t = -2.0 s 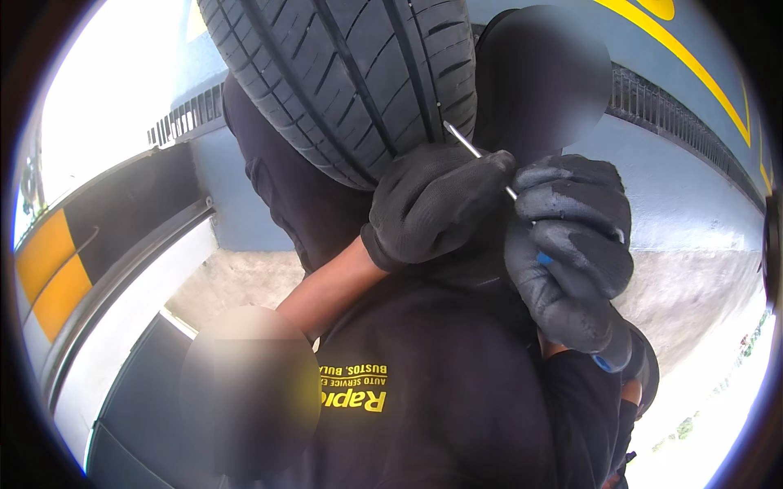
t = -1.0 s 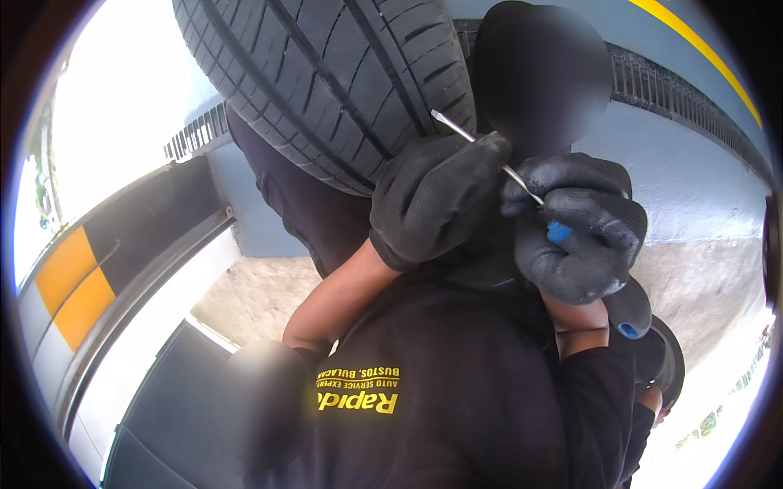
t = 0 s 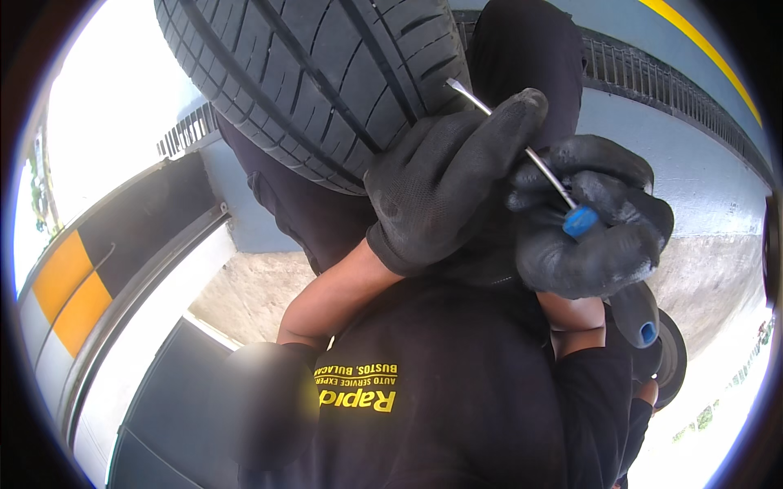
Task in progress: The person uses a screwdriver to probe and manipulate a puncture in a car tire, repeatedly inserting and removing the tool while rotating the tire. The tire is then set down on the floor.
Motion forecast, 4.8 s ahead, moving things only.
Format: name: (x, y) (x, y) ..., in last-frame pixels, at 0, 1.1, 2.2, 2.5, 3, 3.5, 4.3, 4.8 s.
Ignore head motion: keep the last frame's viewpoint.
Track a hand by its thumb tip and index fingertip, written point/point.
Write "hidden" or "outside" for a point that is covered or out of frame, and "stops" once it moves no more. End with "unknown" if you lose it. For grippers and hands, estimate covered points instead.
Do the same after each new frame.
black car tire: (321, 79) (320, 76) (313, 79) (312, 82) (314, 76) (311, 79) (309, 58) (318, 66)
blue and black flathead screwdriver: (575, 215) (579, 149) (586, 209) (582, 212) (617, 189) (584, 215) (582, 224) (536, 243)
left hand: (502, 151)/(528, 101) (484, 156)/(508, 117) (504, 140)/(535, 79) (504, 137)/(532, 81) (503, 136)/(535, 81) (503, 141)/(525, 80) (502, 155)/(526, 89) (495, 160)/(512, 101)
right hand: (637, 250)/(606, 168) (646, 173)/(610, 120) (632, 264)/(598, 184) (653, 244)/(607, 170) (693, 191)/(620, 134) (622, 344)/(567, 221) (649, 344)/(627, 199) (539, 378)/(570, 247)

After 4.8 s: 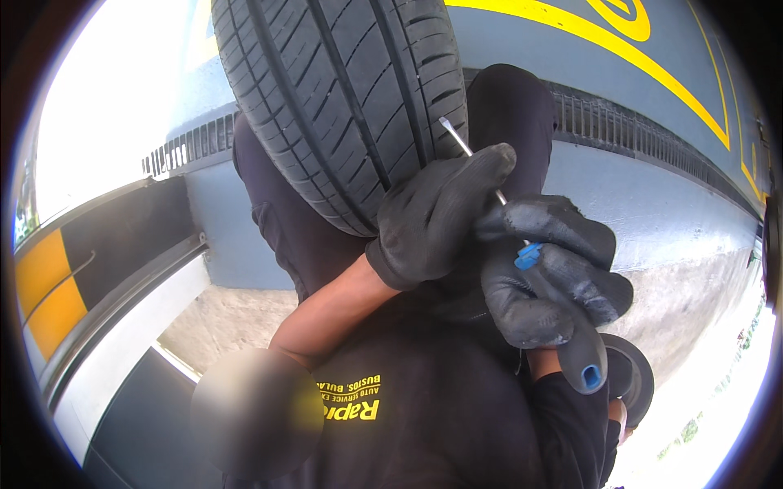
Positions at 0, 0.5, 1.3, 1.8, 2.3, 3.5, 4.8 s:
black car tire: (345, 108) (341, 99) (357, 97) (356, 102) (362, 101) (361, 104) (371, 107)
blue and black flathead screwdriver: (527, 251) (524, 143) (461, 276) (489, 237) (468, 275) (439, 294) (406, 313)
left hand: (482, 202)/(501, 153) (466, 187)/(475, 158) (447, 223)/(439, 176) (449, 213)/(445, 162) (440, 221)/(446, 189) (447, 220)/(447, 184) (422, 267)/(417, 227)
right hand: (541, 346)/(550, 253) (587, 121)/(548, 137) (471, 332)/(495, 293) (552, 271)/(537, 231) (512, 385)/(516, 273) (468, 397)/(475, 305) (408, 341)/(406, 303)

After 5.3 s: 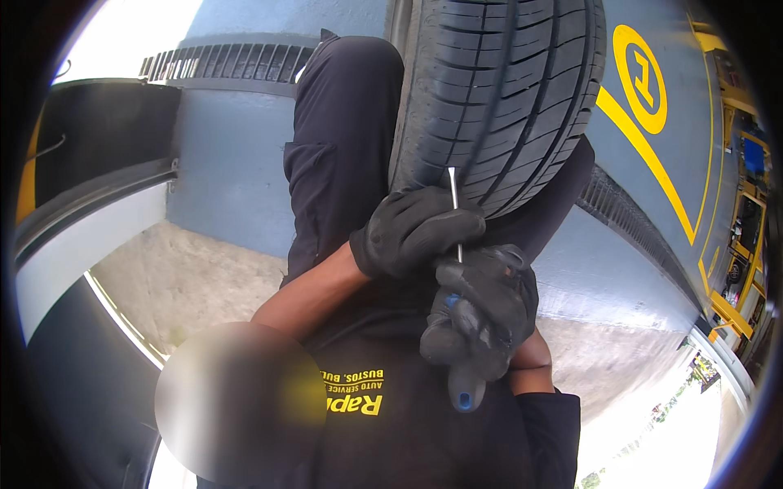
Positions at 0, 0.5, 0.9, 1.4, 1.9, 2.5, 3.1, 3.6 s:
black car tire: (499, 104) (502, 101) (500, 92) (497, 64) (498, 69) (494, 72) stops
blue and black flathead screwdriver: (454, 295) (495, 297) (529, 229) (514, 279) (490, 277) (482, 280) (507, 281) (544, 256)
left hand: (464, 246)/(477, 217) (473, 243)/(490, 211) (466, 224)/(485, 197) (496, 236)/(520, 200) (488, 217)/(507, 188) (487, 218)/(503, 189) (490, 210)/(515, 185) (487, 207)/(509, 179)
right hand: (452, 319)/(447, 270) (504, 296)/(490, 279) (585, 243)/(541, 227) (499, 324)/(515, 286) (468, 306)/(474, 264) (530, 286)/(515, 268) (493, 309)/(487, 274) (600, 243)/(555, 242)

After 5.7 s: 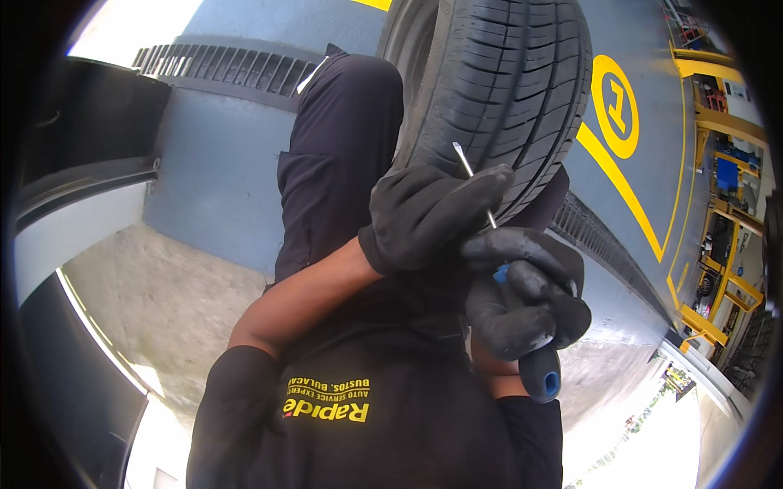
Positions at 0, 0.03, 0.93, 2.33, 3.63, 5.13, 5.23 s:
black car tire: (489, 108) (488, 107) (490, 104) (497, 97) (521, 51) (525, 82) (525, 84)
blue and black flathead screwdriver: (503, 269) (504, 268) (516, 258) (544, 245) (643, 157) (632, 193) (638, 192)
left hand: (481, 212)/(491, 179) (481, 212)/(491, 178) (487, 221)/(515, 191) (490, 204)/(522, 178) (550, 189)/(578, 135) (531, 201)/(567, 166) (534, 205)/(572, 175)
right hand: (549, 294)/(521, 269) (553, 295)/(522, 267) (567, 282)/(532, 258) (589, 277)/(561, 240) (740, 204)/(734, 170) (708, 242)/(708, 225) (711, 242)/(710, 228)

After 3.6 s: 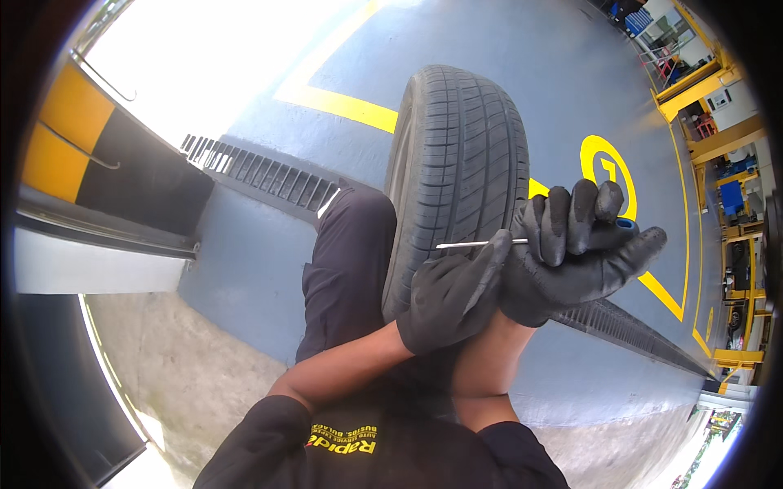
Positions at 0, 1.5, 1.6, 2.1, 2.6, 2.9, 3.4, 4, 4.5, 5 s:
black car tire: (455, 183) (467, 203) (468, 204) (465, 202) (467, 202) (468, 203) (473, 205) (485, 215) (492, 220) (494, 222)
blue and black flathead screwdriver: (538, 237) (552, 266) (561, 264) (557, 229) (539, 197) (567, 236) (536, 210) (603, 271) (607, 262) (595, 241)
left hand: (493, 280)/(498, 236) (487, 292)/(506, 260) (490, 295)/(512, 266) (487, 297)/(506, 276) (487, 299)/(507, 282) (484, 302)/(503, 286) (488, 297)/(512, 277) (478, 286)/(492, 271) (509, 255)/(523, 242) (513, 239)/(525, 225)
right hand: (661, 230)/(619, 208) (649, 279)/(630, 265) (655, 277)/(635, 267) (658, 195)/(623, 191) (605, 161)/(588, 167) (659, 211)/(628, 203) (600, 165)/(581, 166) (688, 279)/(667, 260) (670, 250)/(643, 222) (662, 227)/(638, 195)

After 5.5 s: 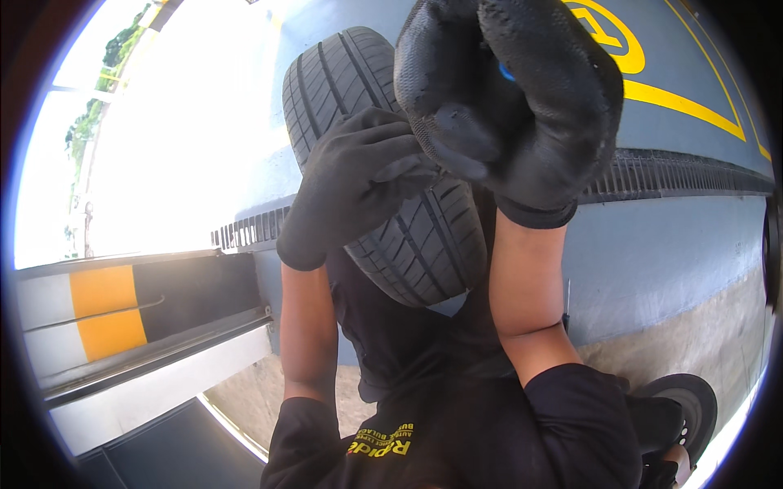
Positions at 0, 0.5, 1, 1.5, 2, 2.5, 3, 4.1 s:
blue and black flathead screwdriver: (483, 110) (442, 115) (496, 108) (510, 98) (461, 113) (503, 112) (525, 142) (517, 89)
left hand: (429, 186)/(433, 152) (417, 167)/(427, 142) (412, 132)/(440, 118) (425, 134)/(456, 119) (408, 129)/(435, 116) (415, 132)/(445, 119) (358, 112)/(382, 85) (411, 81)/(410, 61)
right hand: (547, 17)/outside outside (637, 19)/outside (611, 25)/outside (500, 38)/(494, 61) (624, 47)/(561, 62) (714, 160)/(634, 171) (603, 37)/(567, 44)

